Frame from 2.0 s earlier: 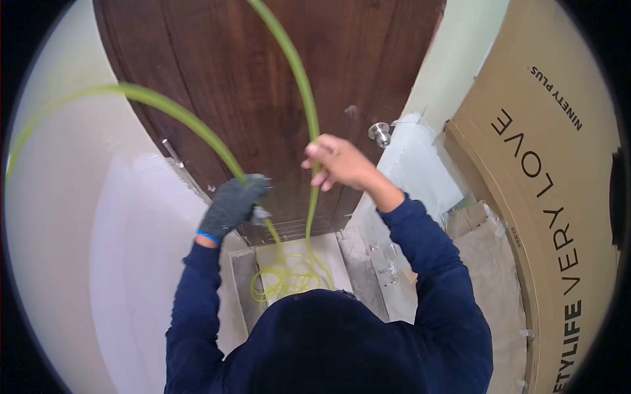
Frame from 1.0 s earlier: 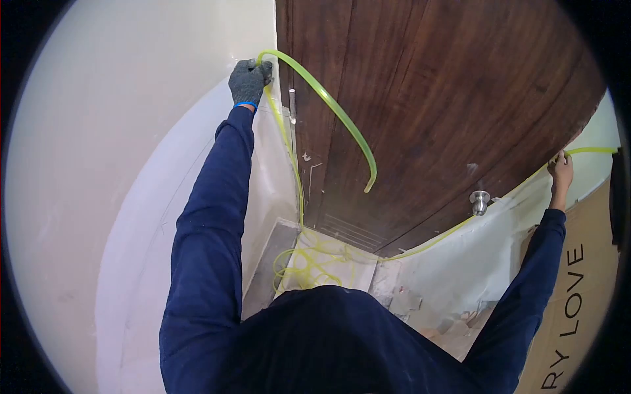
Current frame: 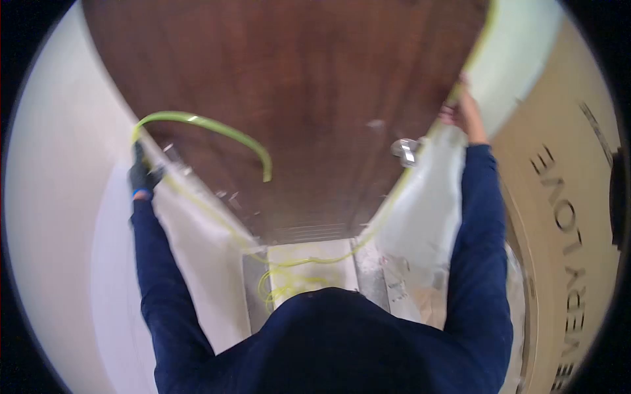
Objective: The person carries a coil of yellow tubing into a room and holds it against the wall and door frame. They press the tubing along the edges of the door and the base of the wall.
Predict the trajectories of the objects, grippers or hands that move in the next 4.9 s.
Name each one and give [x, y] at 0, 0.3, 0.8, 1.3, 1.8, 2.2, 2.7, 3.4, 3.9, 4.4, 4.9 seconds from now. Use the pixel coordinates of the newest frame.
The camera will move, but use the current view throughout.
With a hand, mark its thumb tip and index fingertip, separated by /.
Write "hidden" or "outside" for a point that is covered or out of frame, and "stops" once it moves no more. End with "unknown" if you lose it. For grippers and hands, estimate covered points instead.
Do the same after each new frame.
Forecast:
yellow plastic tubing: [308, 260] [292, 265] [311, 256] [291, 260] [298, 257] [306, 246] [326, 234] [269, 240] [275, 239] [308, 233] [306, 229]
left hand: [158, 169]/[138, 144] [160, 168]/[144, 151] [171, 177]/[161, 167] [185, 184]/[169, 175] [153, 172]/[150, 171] [131, 153]/[126, 149] [137, 159]/[141, 157] [147, 172]/[146, 174] stops
right hand: [465, 77]/[448, 100] [452, 96]/[446, 103] [446, 110]/[440, 133] [436, 128]/[430, 133] [468, 110]/[473, 91] [492, 66]/[489, 71] [474, 85]/[474, 97] [471, 86]/[459, 107] [459, 109]/[456, 110] [452, 109]/[452, 118] [453, 111]/[439, 130]

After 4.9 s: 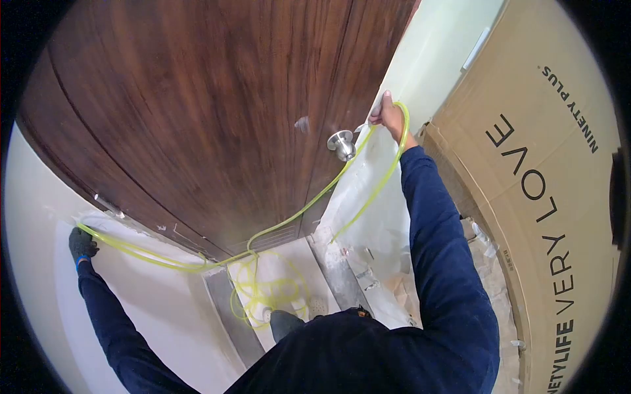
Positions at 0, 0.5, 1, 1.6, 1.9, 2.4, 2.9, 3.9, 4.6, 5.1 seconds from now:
yellow plastic tubing: [250, 252] [253, 253] [251, 254] [246, 259] [244, 262] [255, 259] [270, 248] [267, 244] [238, 254] [243, 262]
left hand: [87, 229]/[87, 232] [86, 226]/[87, 232] [85, 226]/[87, 233] [84, 226]/[87, 232] [85, 227]/[86, 231] [85, 228]/[86, 232] [86, 227]/[86, 231] [86, 228]/[87, 230] [85, 229]/[88, 233] [106, 233]/[92, 230]
right hand: [388, 91]/[375, 113] [380, 118]/[385, 115] [382, 121]/[381, 120] [389, 120]/[391, 122] [380, 127]/[381, 129] [399, 95]/[405, 92] [405, 68]/[407, 64] [407, 69]/[406, 68] stops

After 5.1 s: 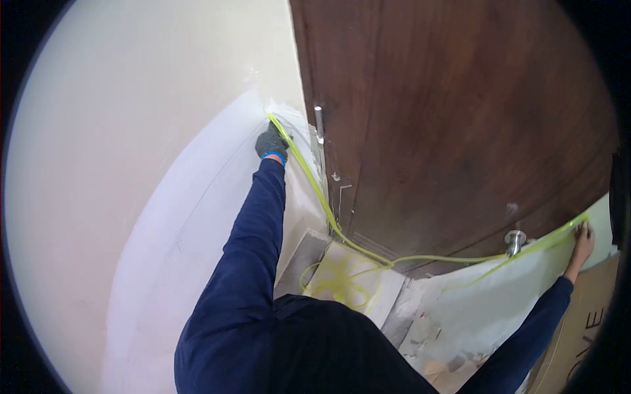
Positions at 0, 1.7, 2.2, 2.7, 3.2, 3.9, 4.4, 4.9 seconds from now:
yellow plastic tubing: [390, 264] [414, 268] [425, 273] [423, 272] [419, 271] [414, 269] [415, 267] [453, 272]
left hand: [286, 138]/[274, 124] [291, 150]/[281, 134] stops
right hand: [586, 223]/[585, 221] [585, 223]/[584, 223] [582, 224]/[571, 244] [567, 235]/[566, 237] [564, 243]/[542, 247] [540, 247]/[538, 247] [540, 248]/[521, 253] [586, 221]/[581, 235]

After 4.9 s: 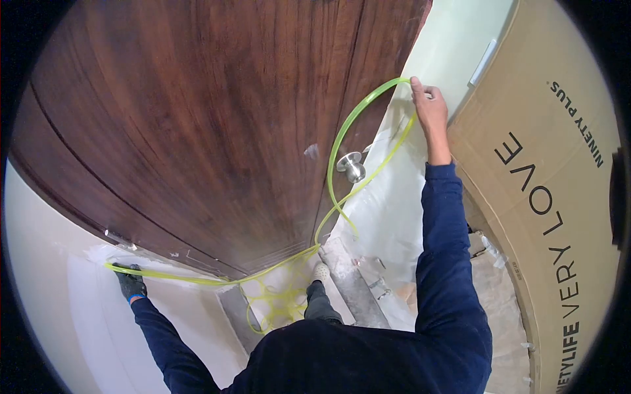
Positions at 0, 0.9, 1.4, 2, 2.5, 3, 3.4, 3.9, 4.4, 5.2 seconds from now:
yellow plastic tubing: [312, 249] [308, 250] [307, 249] [267, 266] [262, 282] [261, 291] [254, 297] [274, 265] [308, 249] [331, 249]
left hand: [129, 266]/[116, 261] [134, 268]/[117, 261] [124, 265]/[118, 261] [134, 265]/[115, 262] [128, 265]/[104, 259] [121, 251]/[110, 252] [98, 255]/[113, 273] [121, 246]/[110, 247] [128, 259]/[114, 262] [133, 269]/[118, 256]
right hand: [411, 84]/[418, 97] [399, 115]/[400, 117] [397, 115]/[396, 118] [399, 116]/[396, 119] [399, 114]/[395, 118] [398, 115]/[396, 116] [399, 115]/[397, 116] [398, 128]/[395, 125] [395, 131]/[393, 132] [396, 134]/[388, 149]

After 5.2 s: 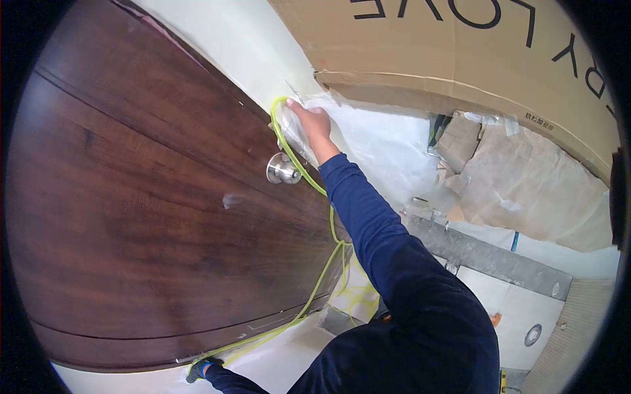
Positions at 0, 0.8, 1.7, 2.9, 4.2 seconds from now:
yellow plastic tubing: [341, 243] [341, 255] [348, 245] [337, 247] [265, 276]
right hand: [291, 103]/[305, 118] [285, 125]/[307, 115] [303, 117]/[307, 120] [299, 115]/[306, 117] [303, 107]/[307, 112]

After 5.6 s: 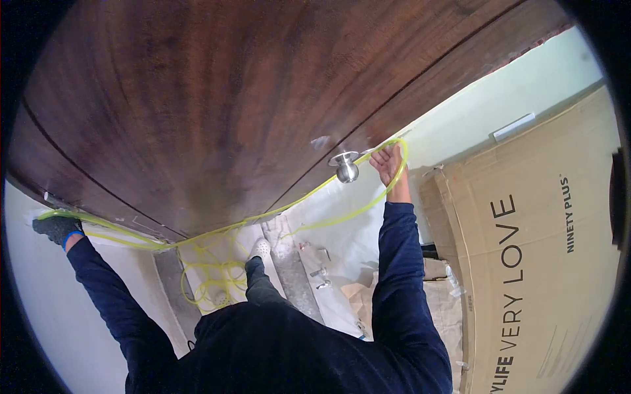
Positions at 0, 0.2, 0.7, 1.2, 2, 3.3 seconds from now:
yellow plastic tubing: [243, 223] [244, 224] [242, 225] [238, 226] [237, 229] [232, 232]
right hand: [399, 142]/[384, 148] [395, 142]/[381, 146] [390, 143]/[379, 145] [395, 134]/[388, 140] [393, 140]/[387, 138] [398, 131]/[396, 134]

